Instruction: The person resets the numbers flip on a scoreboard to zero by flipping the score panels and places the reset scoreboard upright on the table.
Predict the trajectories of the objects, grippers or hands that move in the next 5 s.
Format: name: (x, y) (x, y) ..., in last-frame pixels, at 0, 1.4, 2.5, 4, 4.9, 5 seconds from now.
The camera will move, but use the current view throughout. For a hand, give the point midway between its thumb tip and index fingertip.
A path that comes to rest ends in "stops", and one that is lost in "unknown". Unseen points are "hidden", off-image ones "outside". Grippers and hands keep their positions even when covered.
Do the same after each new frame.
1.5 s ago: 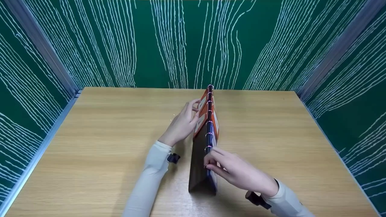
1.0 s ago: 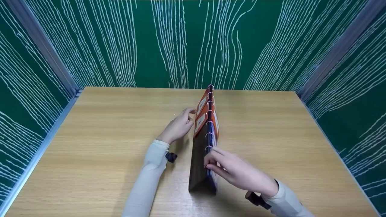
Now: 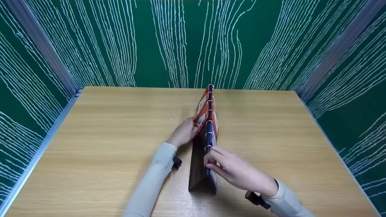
red score card with white 4 (5 on reverse): (201, 119) (201, 120) (200, 119) (195, 115) (191, 106) (191, 104)
left hand: (205, 120) (206, 130) (201, 128) (194, 119) (184, 102) (184, 100)

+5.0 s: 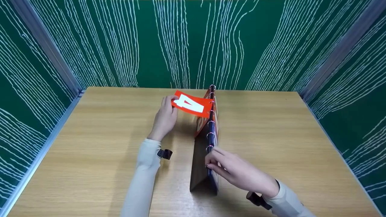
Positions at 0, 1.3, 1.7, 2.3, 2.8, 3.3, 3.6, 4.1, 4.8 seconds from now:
red score card with white 4 (5 on reverse): (192, 104) (200, 95) (206, 93) (216, 86) (221, 89) hidden hidden hidden hidden
left hand: (185, 101) (203, 98) (211, 102) (218, 107) (220, 110) (222, 114) (222, 114) (221, 112) (215, 110)

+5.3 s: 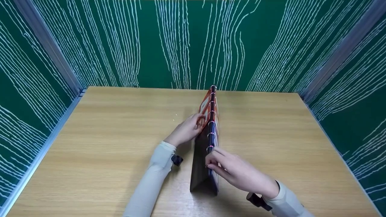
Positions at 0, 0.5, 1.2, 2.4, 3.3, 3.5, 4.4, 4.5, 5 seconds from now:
red score card with white 5 (6 on reverse): (205, 119) (205, 119) (204, 120) (203, 120) (203, 119) (203, 119) (200, 119) (200, 118) (197, 115)
left hand: (211, 119) (209, 125) (208, 126) (207, 125) (203, 128) (203, 127) (201, 127) (199, 126) (192, 120)

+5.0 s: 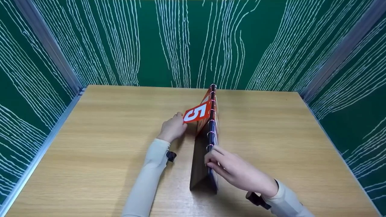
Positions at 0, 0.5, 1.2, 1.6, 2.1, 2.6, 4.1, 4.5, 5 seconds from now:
red score card with white 5 (6 on reverse): (197, 113) (193, 110) (193, 101) (196, 98) (202, 93) (210, 89) (236, 102) (236, 106) (233, 112)
left hand: (192, 119) (184, 110) (186, 99) (192, 97) (205, 100) (215, 106) (222, 116) stops

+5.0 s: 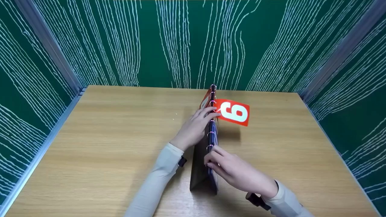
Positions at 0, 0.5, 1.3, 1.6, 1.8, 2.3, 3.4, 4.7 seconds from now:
red score card with white 5 (6 on reverse): (233, 112) (235, 101) (237, 105) (237, 108) (237, 109) (237, 107) stops
left hand: (222, 119) (222, 115) (221, 116) (222, 117) (222, 117) (223, 117) (209, 123) (206, 124)

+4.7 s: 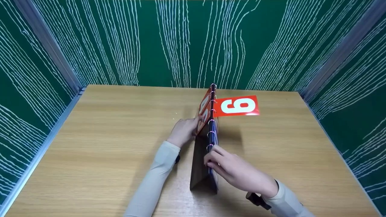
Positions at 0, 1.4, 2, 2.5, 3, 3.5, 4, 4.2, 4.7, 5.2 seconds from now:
red score card with white 6: (204, 118) (203, 118) (202, 117) (201, 116) (198, 116) (194, 112) (191, 104) (192, 101) (198, 94) (216, 88)
left hand: (206, 123) (200, 129) (198, 129) (196, 128) (194, 125) (185, 114) (182, 103) (183, 100) (201, 102) (218, 105)

